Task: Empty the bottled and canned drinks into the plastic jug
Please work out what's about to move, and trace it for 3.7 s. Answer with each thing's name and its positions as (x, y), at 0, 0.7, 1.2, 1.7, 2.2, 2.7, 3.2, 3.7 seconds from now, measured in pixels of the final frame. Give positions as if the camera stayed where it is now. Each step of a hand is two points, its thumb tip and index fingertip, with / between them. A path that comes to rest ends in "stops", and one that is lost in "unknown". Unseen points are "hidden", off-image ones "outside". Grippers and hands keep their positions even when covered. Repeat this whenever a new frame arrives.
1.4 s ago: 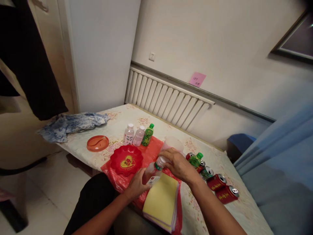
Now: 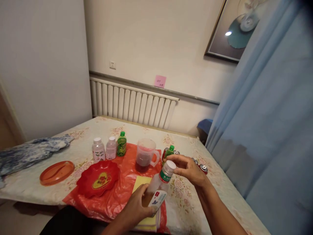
clear tea bottle with green neck band and white label: (158, 187) (161, 187) (161, 186) (177, 185) (183, 163) (180, 162) stops
white screw cap of the green-banded tea bottle: (170, 166) (173, 166) (170, 166) (188, 167) (189, 153) (185, 152) (182, 151) (182, 150)
left hand: (153, 209)/(155, 191) (156, 211)/(157, 191) (157, 209)/(157, 189) (155, 199)/(154, 187) (143, 191)/(144, 188) stops
right hand: (173, 172)/(167, 159) (177, 172)/(172, 156) (164, 201)/(163, 176) (176, 195)/(176, 182) (180, 167)/(184, 163) unknown

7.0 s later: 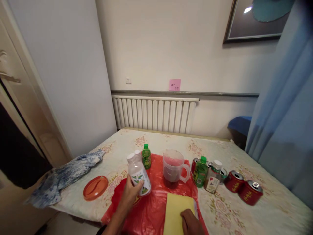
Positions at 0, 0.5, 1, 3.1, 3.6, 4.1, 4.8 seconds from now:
clear bottle with white leaf-print label: (139, 176) (169, 215) (162, 213) hidden (157, 213) (159, 202) (160, 202)
white screw cap of the leaf-print bottle: (131, 157) hidden hidden (152, 181) stops
left hand: (143, 180)/(138, 174) (172, 229)/(167, 205) (168, 220)/(161, 203) unknown
right hand: (184, 217)/(180, 219) (182, 187)/(179, 181) (181, 202)/(180, 202) (154, 183)/(152, 181) (170, 198)/(167, 198) (195, 185)/(193, 185) (183, 166)/(185, 174)

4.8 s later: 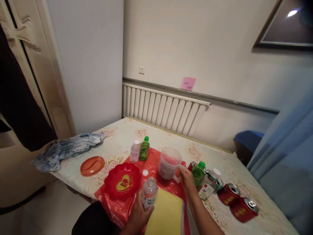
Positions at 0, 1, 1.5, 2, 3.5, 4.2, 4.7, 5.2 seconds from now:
translucent plastic measuring jug: (169, 165) (181, 188) (181, 196) (182, 196) (179, 191) stops
right hand: (180, 166)/(180, 173) (191, 172)/(197, 181) (187, 177)/(190, 185) (183, 175)/(191, 184) (174, 171)/(187, 177) stops

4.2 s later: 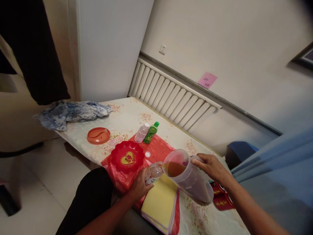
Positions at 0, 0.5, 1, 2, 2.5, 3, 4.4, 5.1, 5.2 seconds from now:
translucent plastic measuring jug: (189, 177) (189, 177) (189, 176) (189, 176) (184, 174) (174, 151) (174, 147) stops
white screw cap of the leaf-print bottle: (148, 154) (148, 154) (148, 154) (148, 154) (148, 154) (148, 154) (149, 155) (166, 162) (166, 162)
right hand: (191, 160)/(200, 167) (191, 160)/(200, 167) (190, 160)/(200, 168) (190, 159)/(199, 167) (199, 160)/(204, 171) (189, 150)/(188, 156) (150, 158)/(148, 152) (169, 167)/(164, 155) (168, 167)/(164, 156)

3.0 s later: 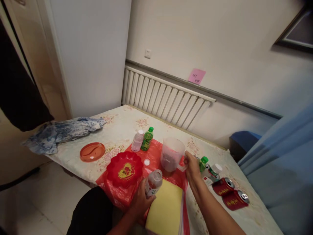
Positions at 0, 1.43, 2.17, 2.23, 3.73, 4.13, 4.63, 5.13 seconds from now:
clear bottle with white leaf-print label: (153, 183) hidden (153, 183) (153, 183) (168, 190) (183, 200) (198, 207) (212, 211)
white screw cap of the leaf-print bottle: (147, 162) (148, 163) (164, 170) (164, 170) (173, 175) (188, 186) (202, 189) (219, 196)
right hand: (187, 152)/(187, 159) (149, 166)/(147, 160) (166, 176)/(160, 164) (166, 176)/(160, 164) (166, 206)/(168, 185) (182, 222)/(184, 199) (196, 228)/(196, 204) (207, 221)/(210, 209)

